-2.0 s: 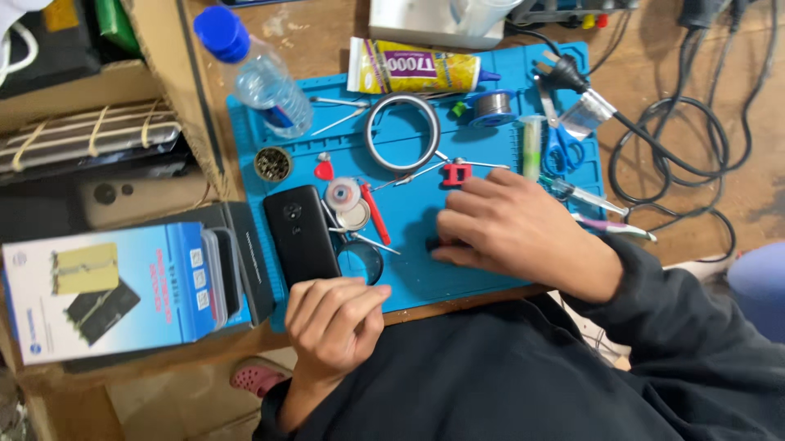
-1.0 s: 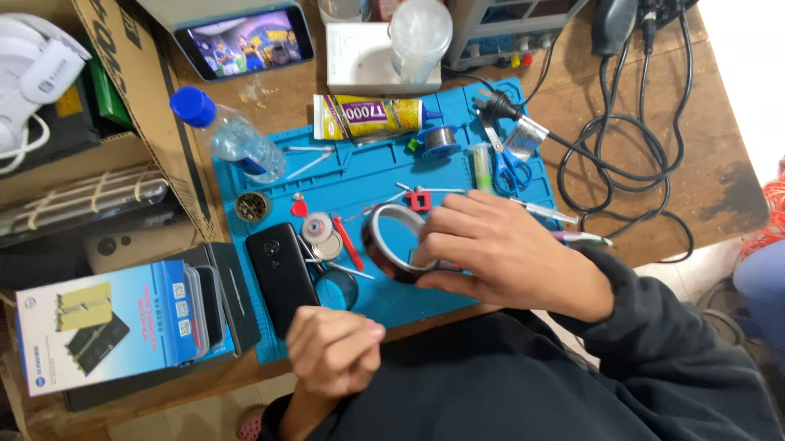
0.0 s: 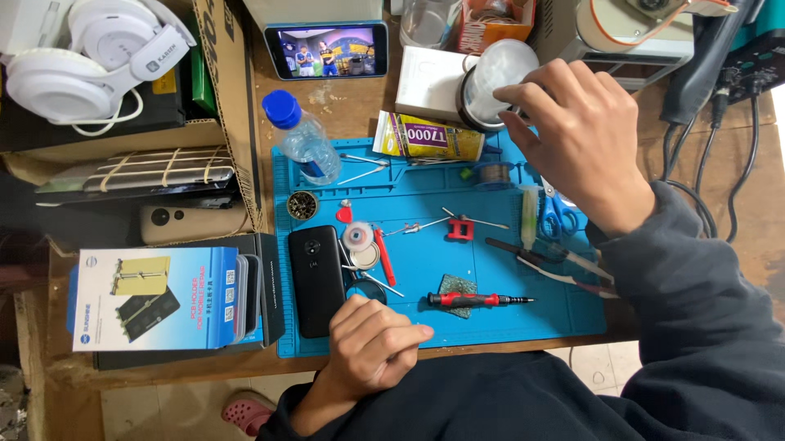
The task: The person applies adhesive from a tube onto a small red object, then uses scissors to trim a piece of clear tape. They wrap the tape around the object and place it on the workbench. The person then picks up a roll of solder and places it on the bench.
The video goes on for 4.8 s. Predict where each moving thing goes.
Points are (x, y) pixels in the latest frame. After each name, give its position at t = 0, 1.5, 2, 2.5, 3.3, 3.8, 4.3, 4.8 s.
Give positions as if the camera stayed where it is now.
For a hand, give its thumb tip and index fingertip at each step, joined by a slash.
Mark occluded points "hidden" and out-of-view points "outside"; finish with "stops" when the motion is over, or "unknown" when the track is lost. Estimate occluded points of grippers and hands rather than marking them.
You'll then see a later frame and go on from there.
yellow T7000 glue tube: (432, 138) (421, 137) (479, 357) (488, 336) (438, 322) (491, 365) (475, 345) (477, 348)
flux syringe with green label: (529, 216) (529, 216) (529, 216) (529, 216) (529, 216) (523, 214) (471, 186) (447, 194)
left hand: (411, 325)/(429, 329) (409, 328)/(431, 332) (500, 379)/(472, 330) (476, 362)/(482, 316) (471, 343)/(455, 299) (481, 377)/(502, 336) (476, 364)/(485, 325) (469, 365)/(484, 326)
right hand: (505, 108)/(508, 92) (457, 154)/(480, 132) (495, 400)/(476, 331) (560, 336)/(577, 330) (552, 280)/(555, 274) (530, 223)/(520, 210) (485, 166)/(496, 175) (436, 196)/(464, 184)

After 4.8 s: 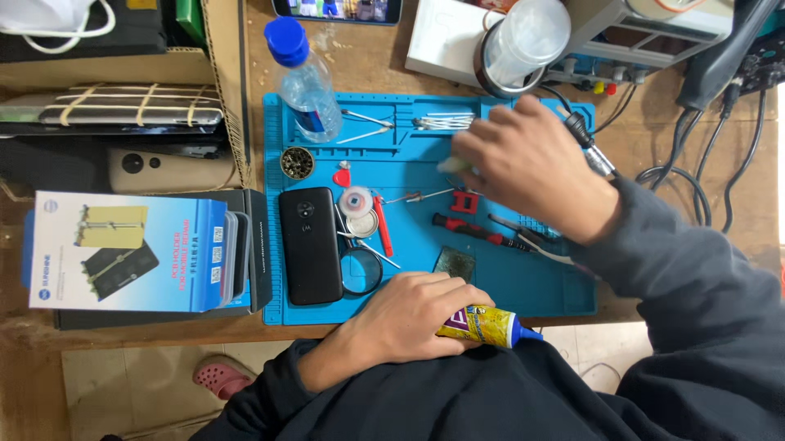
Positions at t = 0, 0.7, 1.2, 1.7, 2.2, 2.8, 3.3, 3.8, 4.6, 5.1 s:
yellow T7000 glue tube: (476, 325) (476, 319) (477, 320) (476, 322) (465, 289) stops
flux syringe with green label: (457, 165) (524, 146) (486, 150) (489, 159) (538, 260) (513, 266) (505, 295) (514, 294) (585, 280) (482, 321)
small green cap: (473, 144) (473, 144) (473, 144) (476, 161) (479, 273) (459, 279) (471, 299) (481, 297) (535, 280) (448, 332)
left hand: (466, 341)/(485, 304) (474, 341)/(487, 300) (474, 342)/(486, 301) (493, 349)/(489, 305) (473, 307)/(485, 276) (470, 293)/(458, 265) (480, 316)/(461, 288) (480, 319)/(461, 289) (347, 415)/(313, 250) (456, 398)/(468, 261)
right hand: (445, 166)/(476, 155) (525, 148)/(522, 137) (490, 148)/(497, 136) (482, 173)/(485, 154) (483, 285)/(483, 268) (492, 279)/(490, 253) (496, 292)/(498, 274) (507, 296)/(501, 274) (547, 297)/(556, 269) (467, 342)/(476, 309)

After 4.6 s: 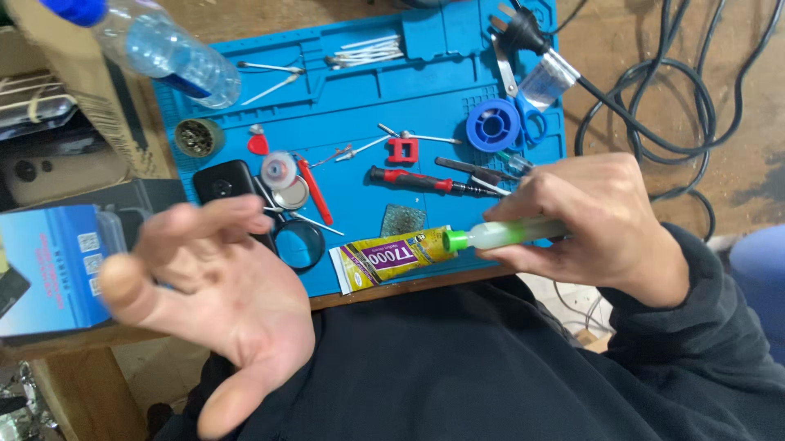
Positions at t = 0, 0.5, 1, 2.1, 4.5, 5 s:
flux syringe with green label: (515, 232) (403, 292) (372, 293) (410, 77) (437, 79) (437, 79)
small green cap: (456, 240) (366, 309) (342, 307) (385, 79) (392, 82) (392, 82)
left hand: (235, 423)/(141, 261) (340, 397)/(344, 240) (273, 398)/(255, 242) (348, 306)/(372, 291) (380, 301)/(390, 292) (388, 307)/(403, 292)
right hand: (477, 256)/(491, 219) (393, 316)/(409, 276) (359, 310)/(388, 274) (413, 101)/(406, 62) unknown

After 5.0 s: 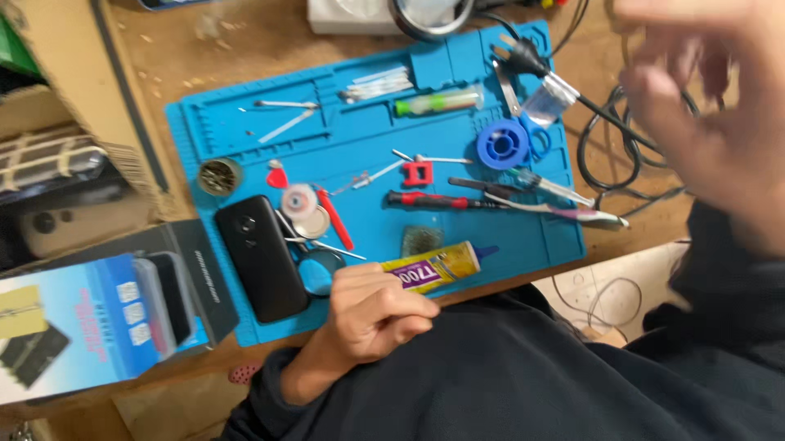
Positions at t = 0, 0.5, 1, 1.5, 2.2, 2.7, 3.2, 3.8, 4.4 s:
yellow T7000 glue tube: (429, 269) (429, 269) (429, 269) (429, 269) (454, 318) (439, 311) (450, 296) (434, 297) (470, 304)
pink and white toothbrush: (556, 211) (550, 207) (538, 213) (560, 212) (542, 202) stops
left hand: (426, 326)/(434, 309) (444, 242)/(432, 238) (434, 214)/(428, 207) (426, 241)/(421, 233) (453, 316)/(449, 288) (437, 370)/(409, 307) (439, 341)/(404, 292) (412, 348)/(370, 287) (437, 363)/(415, 313)
right hand: (639, 58)/(632, 20) (572, 214)/(563, 210) (530, 216)/(561, 207) (548, 218)/(572, 208) (450, 307)/(431, 245) (434, 306)/(413, 274) (459, 296)/(441, 259) (485, 282)/(482, 262) (525, 264)/(523, 246)

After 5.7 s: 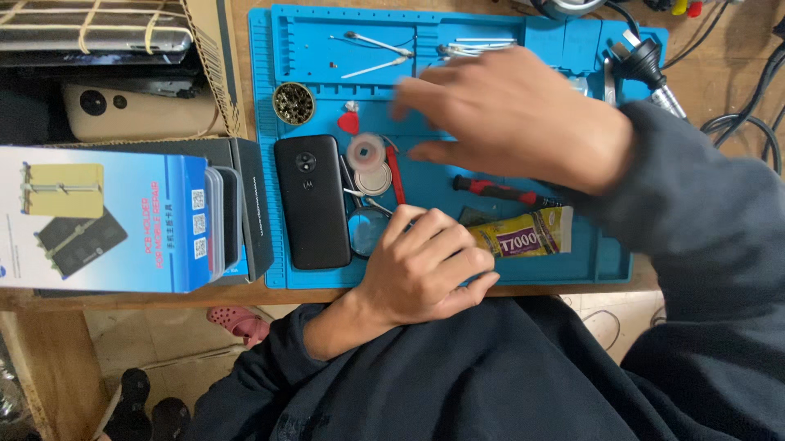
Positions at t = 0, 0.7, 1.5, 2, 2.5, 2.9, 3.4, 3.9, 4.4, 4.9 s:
small red and clear desoldering wick spool: (365, 152) (375, 142) (515, 289) (520, 293) (525, 296) (515, 290) (482, 283) (470, 290) (459, 297) (447, 304)
left hand: (496, 262)/(480, 262) (497, 271)/(480, 276) (509, 264)/(516, 259) (536, 272)/(517, 271) (540, 268)/(520, 271) (533, 263)/(508, 278) (504, 264)/(486, 272) (507, 292)/(490, 294) (486, 299)/(476, 300) (491, 298)/(477, 297)
right hand: (415, 157)/(407, 113) (364, 155)/(374, 116) (510, 298)/(516, 257) (533, 292)/(519, 247) (561, 268)/(539, 246) (560, 263)/(536, 252) (526, 288)/(533, 251) (414, 60)/outside outside outside

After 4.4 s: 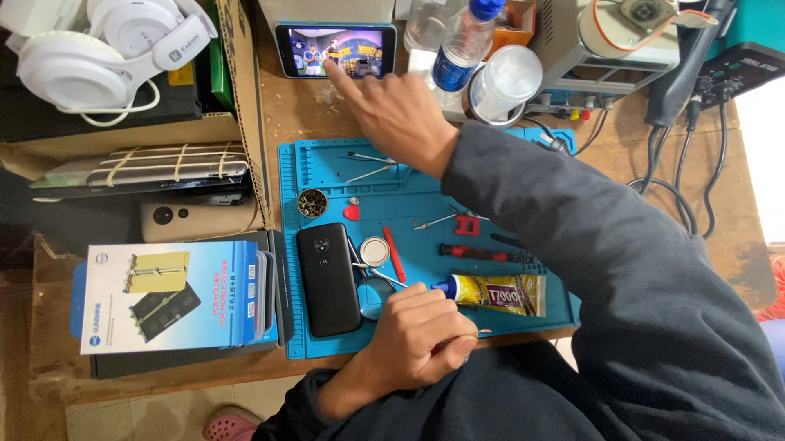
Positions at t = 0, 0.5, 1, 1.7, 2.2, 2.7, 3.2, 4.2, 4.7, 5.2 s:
small red and clear desoldering wick spool: (452, 337) (444, 345) (444, 345) (447, 345) (446, 343) (451, 341) (475, 340) (440, 297) (447, 304) (458, 311)
blue-handled scissors: (567, 193) (567, 193) (567, 193) (567, 193) (567, 193) (567, 193) (567, 193) (555, 197) (599, 234) (513, 236)
left hand: (473, 333)/(468, 340) (477, 333)/(468, 338) (478, 333)/(469, 338) (480, 331)/(470, 338) (479, 330)/(470, 338) (484, 329)/(475, 337) (484, 310)/(477, 326) (440, 267)/(461, 290) (450, 273)/(469, 303) (463, 280)/(480, 313)
right hand: (356, 101)/(331, 60) (382, 105)/(360, 62) (380, 96)/(353, 54) (372, 124)/(345, 70) (378, 166)/(361, 115) (391, 166)/(378, 127) (592, 213)/(602, 216) (550, 217)/(575, 221) (593, 264)/(587, 247) (483, 280)/(479, 254)

